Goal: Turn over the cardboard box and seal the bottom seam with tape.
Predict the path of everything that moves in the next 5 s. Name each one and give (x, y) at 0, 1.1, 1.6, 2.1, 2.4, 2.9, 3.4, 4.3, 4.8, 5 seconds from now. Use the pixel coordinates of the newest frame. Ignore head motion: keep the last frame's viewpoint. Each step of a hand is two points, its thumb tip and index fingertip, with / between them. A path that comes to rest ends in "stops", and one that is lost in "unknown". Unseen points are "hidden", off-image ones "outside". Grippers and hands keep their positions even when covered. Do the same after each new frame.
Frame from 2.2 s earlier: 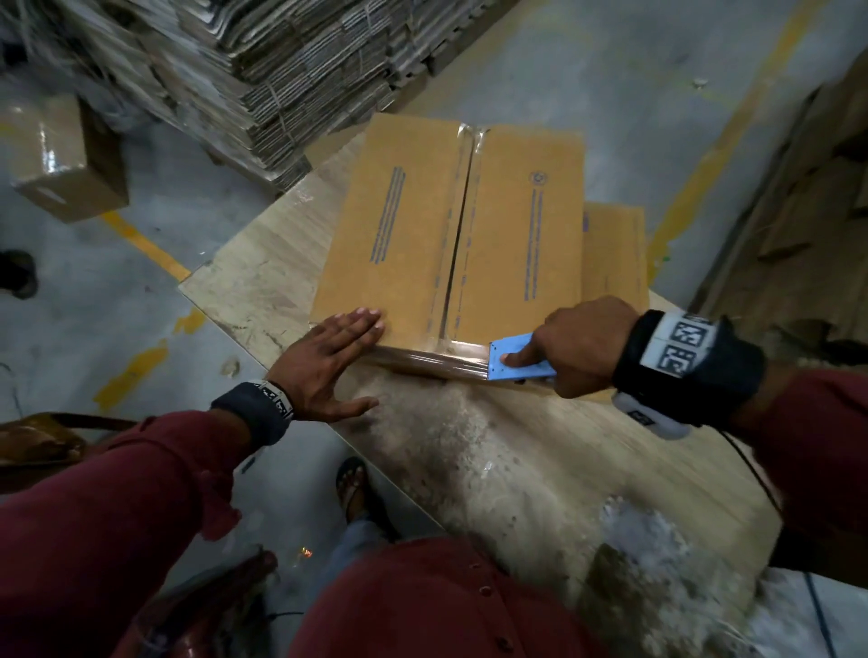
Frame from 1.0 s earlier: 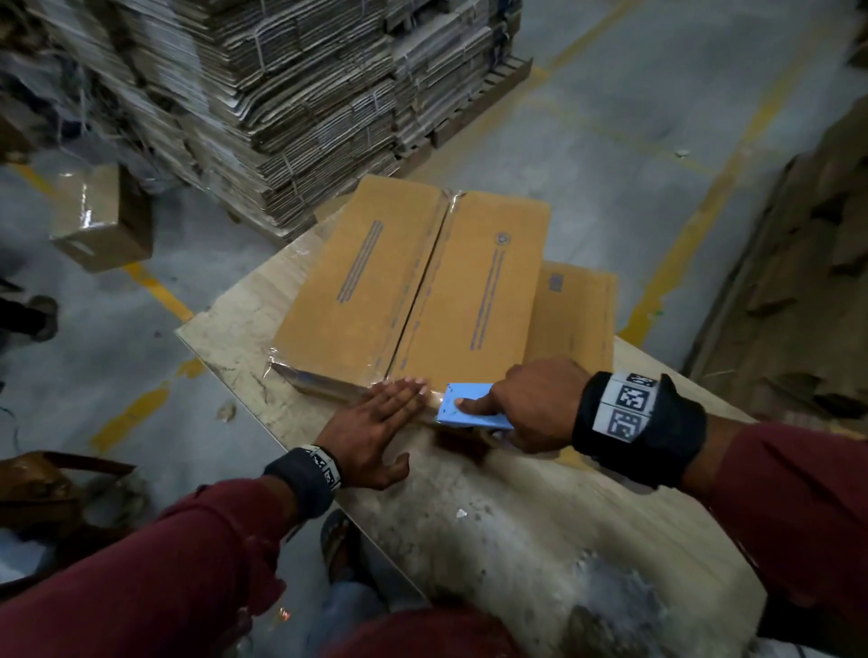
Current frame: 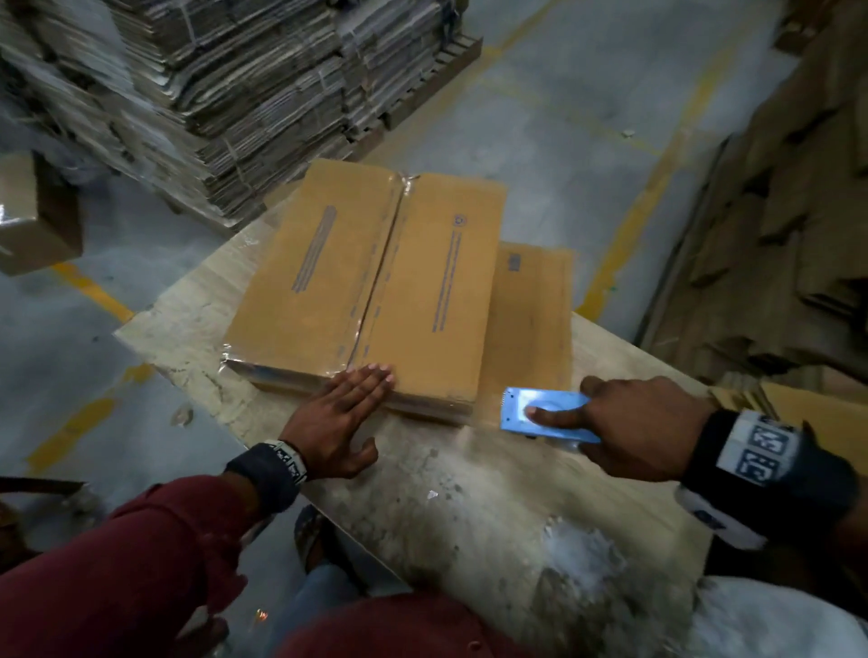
brown cardboard box: (382, 282) (412, 286) (411, 287) (417, 294) (421, 288) (460, 287) (453, 285) (374, 290) stops
blue tape dispenser with tape roll: (548, 415) (520, 413) (568, 421) (531, 427) (534, 451) (549, 483) (550, 465) (561, 469) stops
left hand: (375, 443)/(389, 378) (462, 452)/(485, 388) (447, 452)/(478, 391) (446, 457)/(478, 397) (456, 443)/(477, 395) (496, 450)/(486, 407) (509, 446)/(494, 405) (456, 386)/(452, 395) (455, 393)/(456, 394) (456, 398)/(454, 395)
right hand: (576, 436)/(525, 399) (548, 421)/(508, 401) (597, 437)/(555, 404) (563, 431)/(526, 418) (542, 444)/(546, 438) (576, 469)/(552, 457) (576, 472)/(555, 439) (417, 440)/(467, 416) (410, 412)/(445, 414) (464, 398)/(475, 399)

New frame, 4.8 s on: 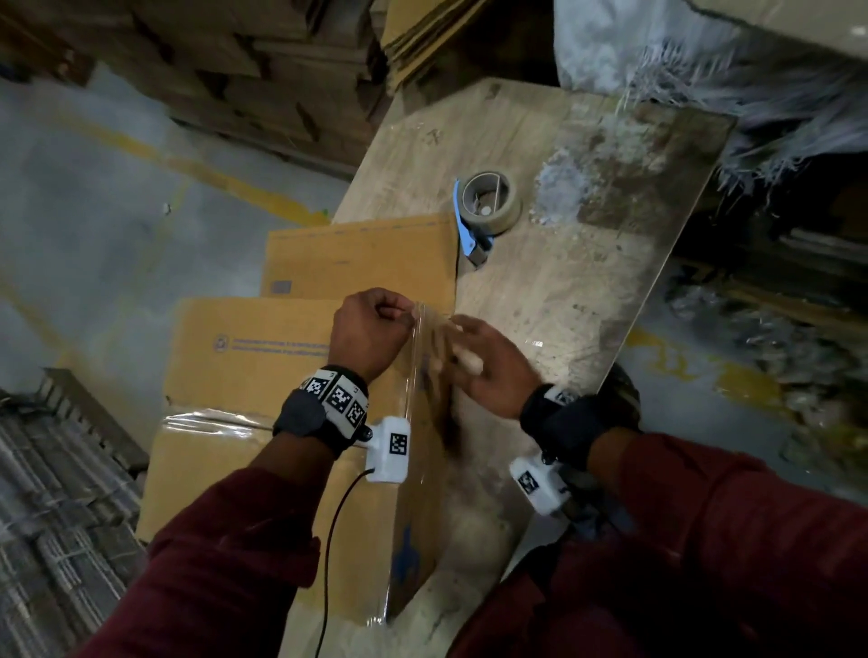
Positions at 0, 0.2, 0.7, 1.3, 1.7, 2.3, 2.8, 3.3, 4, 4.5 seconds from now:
brown cardboard box: (292, 421) (294, 422) (297, 427) (296, 437) (282, 424) (259, 440) (249, 447) (255, 447) stops
left hand: (410, 313)/(410, 312) (415, 310)/(412, 313) (413, 309)/(408, 310) (373, 354)/(374, 346) (349, 397)/(350, 387) (310, 526)/(308, 528) (314, 586)/(307, 568) (395, 586)/(335, 550) (384, 576)/(340, 548) (358, 585)/(330, 553)
right hand: (436, 361)/(437, 325) (413, 300)/(416, 293) (433, 324)/(425, 291) (418, 384)/(402, 299) (405, 370)/(372, 309) (394, 494)/(342, 416) (384, 568)/(329, 493) (381, 586)/(337, 520) (412, 559)/(342, 516) (396, 568)/(342, 518)

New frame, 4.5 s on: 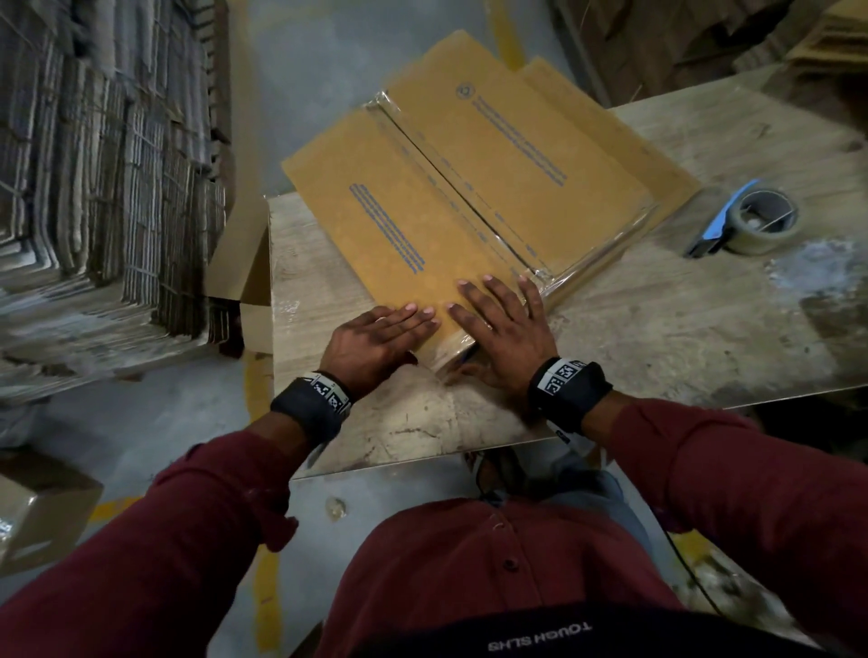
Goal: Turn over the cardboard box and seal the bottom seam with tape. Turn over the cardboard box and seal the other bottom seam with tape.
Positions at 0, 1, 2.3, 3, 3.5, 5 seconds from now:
brown cardboard box: (468, 193) (452, 205) (395, 233) (411, 258) (427, 258) (405, 290)
blue tape dispenser with tape roll: (750, 221) (750, 221) (750, 221) (750, 221) (740, 227) (424, 424)
left hand: (420, 352)/(430, 314) (432, 272)/(391, 281) (351, 317)/(365, 294) (494, 363)/(450, 308) (551, 309)/(520, 265) (360, 451)/(391, 444)
right hand: (453, 368)/(455, 303) (551, 232)/(588, 182) (501, 317)/(492, 277) (560, 288)/(540, 261) (761, 207)/(708, 190) (456, 442)/(412, 410)

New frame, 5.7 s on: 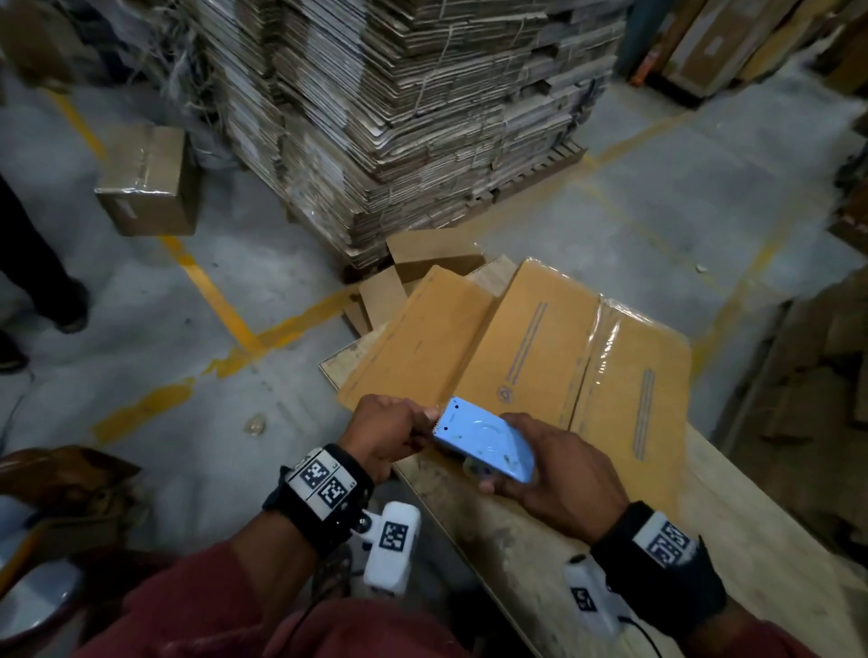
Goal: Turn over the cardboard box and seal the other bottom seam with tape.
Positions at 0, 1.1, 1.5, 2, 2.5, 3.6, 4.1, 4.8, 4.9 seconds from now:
brown cardboard box: (563, 380) (563, 380) (563, 380) (563, 380) (563, 380) (535, 378) (524, 375) (543, 383) (547, 382)
blue tape dispenser with tape roll: (484, 441) (519, 458) (567, 482) (538, 467) (522, 465) (507, 466) (506, 464) (508, 468) (510, 470)
left hand: (432, 421)/(433, 426) (397, 401)/(395, 415) (425, 404)/(411, 424) (424, 399)/(399, 410) (436, 411)/(411, 426) (435, 431)/(427, 452) (401, 376)/(433, 398) (462, 506)/(486, 434) (442, 499)/(477, 438)
right hand: (482, 485)/(496, 417) (513, 508)/(529, 437) (560, 519)/(549, 448) (532, 499)/(524, 437) (528, 489)/(510, 437) (524, 489)/(501, 440) (528, 490)/(501, 438) (513, 495)/(496, 436) (510, 500)/(488, 449)

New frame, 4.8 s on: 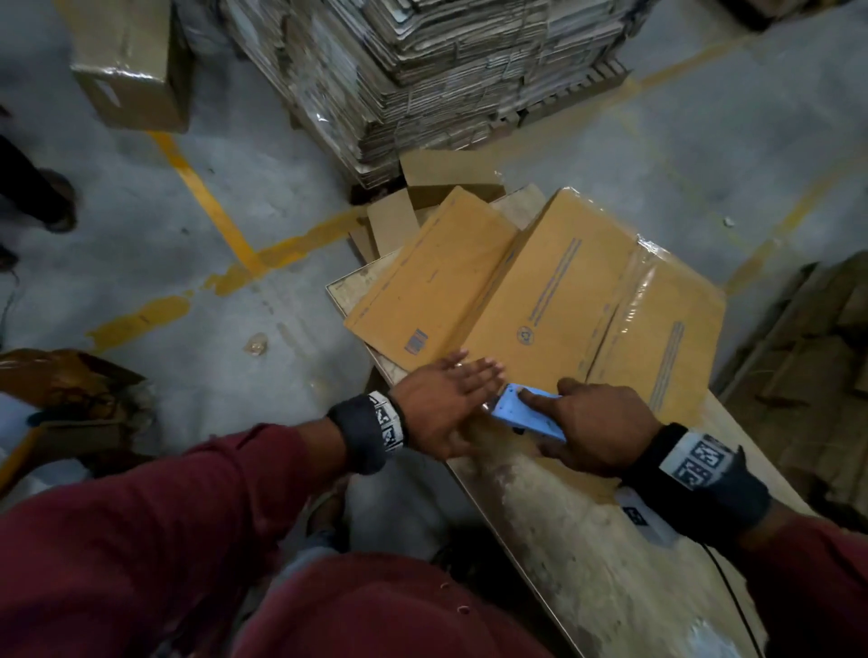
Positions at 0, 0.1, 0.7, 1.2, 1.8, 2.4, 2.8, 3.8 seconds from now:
brown cardboard box: (576, 326) (576, 323) (619, 339) (629, 353) (633, 353) (641, 355) (649, 369) (653, 379)
blue tape dispenser with tape roll: (532, 412) (529, 412) (585, 439) (652, 488) (642, 473) (652, 481) (714, 515) (755, 556)
left hand: (471, 443)/(502, 374) (449, 435)/(492, 378) (466, 436)/(501, 380) (464, 435)/(501, 380) (467, 437)/(504, 380) (566, 512)/(588, 433) stops
right hand: (528, 438)/(514, 377) (524, 443)/(505, 390) (579, 469)/(553, 416) (650, 512)/(617, 464) (642, 496)/(609, 459) (659, 506)/(621, 465) (710, 539)/(668, 484) (750, 572)/(714, 522)

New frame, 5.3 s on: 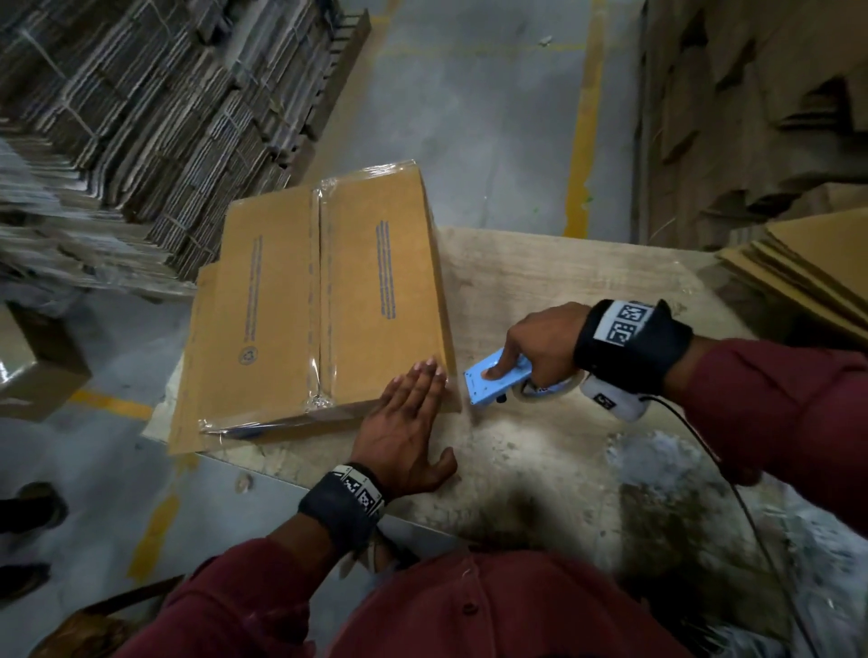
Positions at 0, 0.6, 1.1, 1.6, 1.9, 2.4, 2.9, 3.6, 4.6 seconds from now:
brown cardboard box: (320, 301) (337, 295) (341, 284) (340, 284) (336, 291) (305, 308) (302, 314) (316, 308) (310, 330)
blue tape dispenser with tape roll: (507, 377) (539, 408) (523, 404) (511, 383) (504, 385) (531, 376) stops
left hand: (453, 450)/(437, 371) (447, 422)/(447, 382) (441, 416)/(457, 379) (458, 418)/(460, 379) (472, 415)/(464, 380) (406, 378)/(446, 372) (395, 386)/(443, 370) (399, 386)/(446, 375) (399, 387)/(447, 376)
right hand: (531, 377)/(484, 374) (555, 392)/(539, 389) (545, 384)/(522, 390) (529, 370)/(503, 364) (511, 377)/(485, 362) (451, 442)/(462, 383) (418, 451)/(431, 411) (395, 420)/(451, 391) (439, 384)/(453, 378)

